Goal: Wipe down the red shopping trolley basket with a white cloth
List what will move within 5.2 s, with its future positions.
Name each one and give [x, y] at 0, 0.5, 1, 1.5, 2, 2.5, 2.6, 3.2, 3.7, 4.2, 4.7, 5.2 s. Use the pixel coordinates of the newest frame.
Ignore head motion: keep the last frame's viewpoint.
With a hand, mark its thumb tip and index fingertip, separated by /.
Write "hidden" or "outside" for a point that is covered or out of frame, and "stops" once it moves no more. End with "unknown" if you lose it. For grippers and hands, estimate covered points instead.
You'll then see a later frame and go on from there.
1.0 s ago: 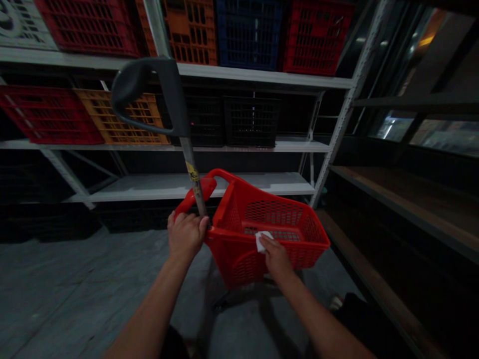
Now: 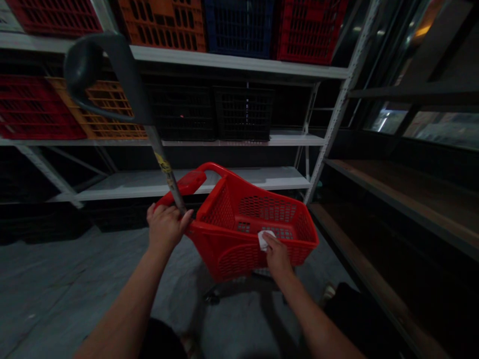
red shopping trolley: [242, 225] [243, 223] [243, 224] [244, 222] [243, 221] [248, 216] [250, 215] [251, 212] [253, 212] [251, 212] [248, 213] [245, 214]
white cloth: [265, 239] [299, 241] [299, 241] [285, 238] [301, 251] [280, 250] [289, 253] [267, 264] [296, 240] [293, 236] [278, 247] [265, 254]
left hand: [192, 213]/[184, 217] [193, 212]/[185, 215] [191, 212]/[182, 211] [264, 233]/[258, 233] [257, 236]/[252, 241] [256, 231]/[251, 237] [254, 229]/[250, 235] [262, 236]/[261, 238] [267, 239]/[267, 245] [261, 241]/[260, 247] unknown
right hand: [271, 248]/[260, 234] [300, 248]/[291, 235] [304, 246]/[295, 235] [287, 243]/[283, 236] [305, 257]/[296, 251] [290, 261]/[279, 254] [298, 263]/[288, 257] [279, 274]/[267, 263] [299, 253]/[289, 244] [296, 248]/[286, 241] [286, 256]/[275, 248] [273, 265]/[260, 256]

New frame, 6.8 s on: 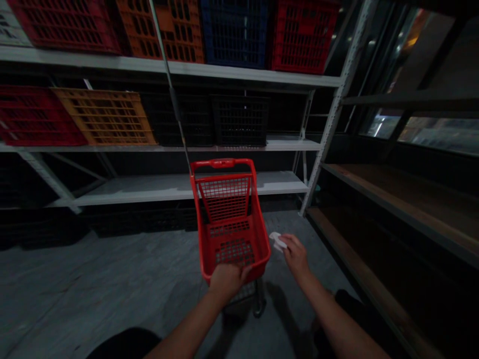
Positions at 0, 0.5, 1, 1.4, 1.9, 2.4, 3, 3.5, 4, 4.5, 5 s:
white cloth: [278, 241] [256, 255] [262, 231] [245, 251] [245, 245] [245, 235] [236, 241] [254, 219] [236, 235] [252, 224] [265, 216]
left hand: [249, 266]/[239, 274] [236, 274]/[225, 280] [227, 272]/[217, 278] [233, 258]/[232, 264] [241, 268]/[235, 267] [226, 275]/[216, 277] [210, 271]/[204, 274] [209, 262]/[202, 268] [224, 247]/[217, 256] [213, 248]/[205, 256] [207, 246]/[199, 257]
right hand: [284, 249]/[276, 240] [262, 261]/[252, 257] [269, 235]/[260, 228] [250, 263]/[237, 259] [250, 255]/[239, 249] [250, 244]/[239, 238] [240, 250]/[229, 242] [257, 227]/[248, 221] [240, 247]/[229, 237] [257, 232]/[247, 223] [268, 226]/[258, 216]

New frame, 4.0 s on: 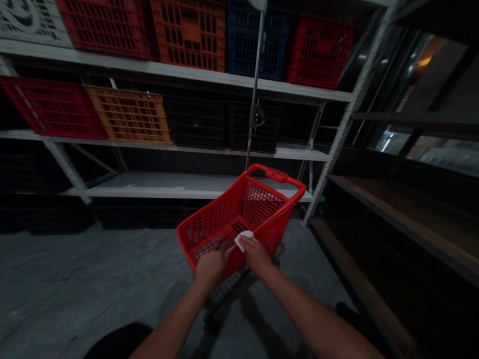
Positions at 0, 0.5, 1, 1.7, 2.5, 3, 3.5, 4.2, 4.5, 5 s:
red shopping trolley: [241, 225] [239, 226] [238, 228] [235, 226] [233, 226] [228, 228] [226, 227] [224, 229] stops
white cloth: [243, 238] [259, 228] [272, 222] [284, 215] [282, 218] [283, 229] [280, 231] [289, 231] [285, 227] [281, 224]
left hand: [231, 249]/[222, 258] [220, 249]/[211, 257] [215, 247]/[205, 257] [225, 233]/[219, 238] [236, 233]/[226, 238] [228, 234]/[220, 237] [222, 234]/[213, 241] [225, 232]/[224, 227] [267, 234]/[258, 229] [261, 238]/[250, 229]
right hand: [247, 250]/[236, 239] [264, 238]/[254, 227] [275, 232]/[266, 221] [287, 224]/[277, 214] [288, 227]/[277, 217] [287, 238]/[279, 230] [283, 239]/[276, 232] [301, 240]/[283, 235] [287, 224]/[281, 228] [282, 223]/[280, 228]

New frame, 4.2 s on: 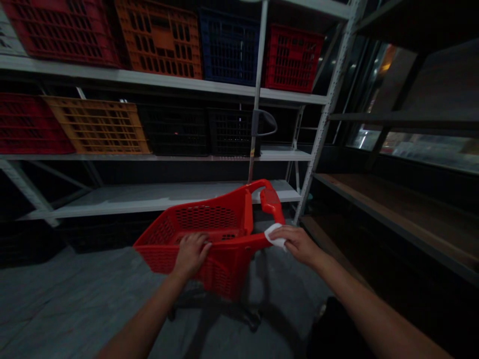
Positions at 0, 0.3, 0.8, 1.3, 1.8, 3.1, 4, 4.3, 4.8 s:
red shopping trolley: [211, 239] [208, 239] [208, 238] [209, 238] [209, 238] [209, 239] [215, 233] [217, 230] [222, 229]
white cloth: [275, 235] [271, 231] [267, 229] [269, 238] [276, 242] [255, 223] [260, 205] [250, 217] [240, 227]
left hand: [212, 242]/[211, 237] [254, 240]/[246, 236] [249, 245]/[238, 237] [244, 244]/[235, 238] [237, 241]/[235, 238] [219, 252]/[216, 251] [253, 252]/[240, 255] [246, 250]/[233, 253] [233, 248]/[226, 245]
right hand: [287, 243]/[269, 240] [273, 228]/[267, 233] [268, 228]/[266, 233] [281, 248]/[267, 240] [274, 246]/[273, 241] [260, 228]/[250, 231] [265, 204]/[262, 209] [257, 215]/[246, 219] [243, 241]/[230, 233]

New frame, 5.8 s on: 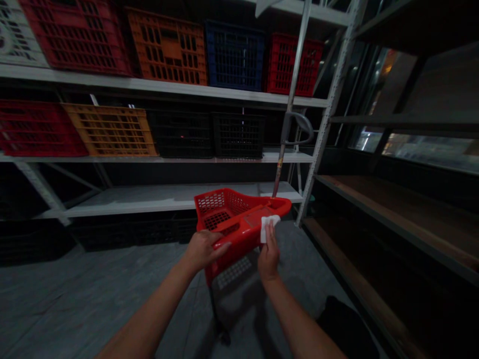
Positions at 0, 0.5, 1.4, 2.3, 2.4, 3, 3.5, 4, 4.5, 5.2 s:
white cloth: [269, 226] [253, 235] [262, 233] [264, 215] [265, 213] [255, 224] [266, 225] [281, 220] [280, 218] [269, 230]
left hand: [228, 244]/[224, 240] [228, 245]/[224, 240] [222, 245]/[220, 240] [240, 238]/[221, 238] [237, 239]/[219, 239] [231, 239]/[214, 238] [231, 237]/[215, 234] [226, 238]/[210, 233] [223, 236]/[206, 234] [202, 240]/[204, 220]
right hand: [271, 243]/[269, 224] [256, 244]/[255, 232] [265, 234]/[263, 232] unknown

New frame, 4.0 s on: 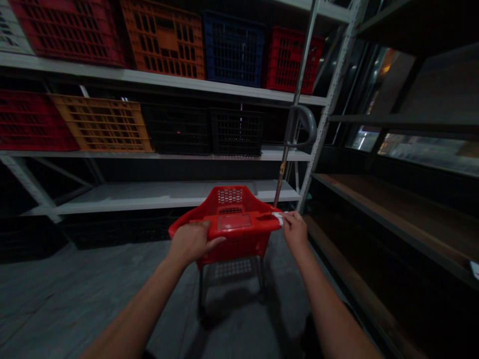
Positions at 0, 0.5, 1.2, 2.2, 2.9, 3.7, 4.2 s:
red shopping trolley: [231, 223] [231, 223] [232, 228] [231, 232] [228, 237] [235, 236] [234, 232]
white cloth: [279, 217] [278, 216] [267, 228] [254, 251] [250, 243] [246, 237] [235, 243]
left hand: [224, 236]/[208, 231] [221, 234]/[203, 232] [199, 238]/[201, 218] [249, 259]/[236, 255] [231, 269]/[220, 260] [198, 253]/[198, 248] [218, 242]/[203, 247]
right hand: [284, 219]/[276, 214] [281, 213]/[275, 214] [271, 224]/[264, 225] [258, 255]/[252, 252] [253, 240]/[244, 240] [254, 238]/[244, 238] [239, 243]/[230, 242]

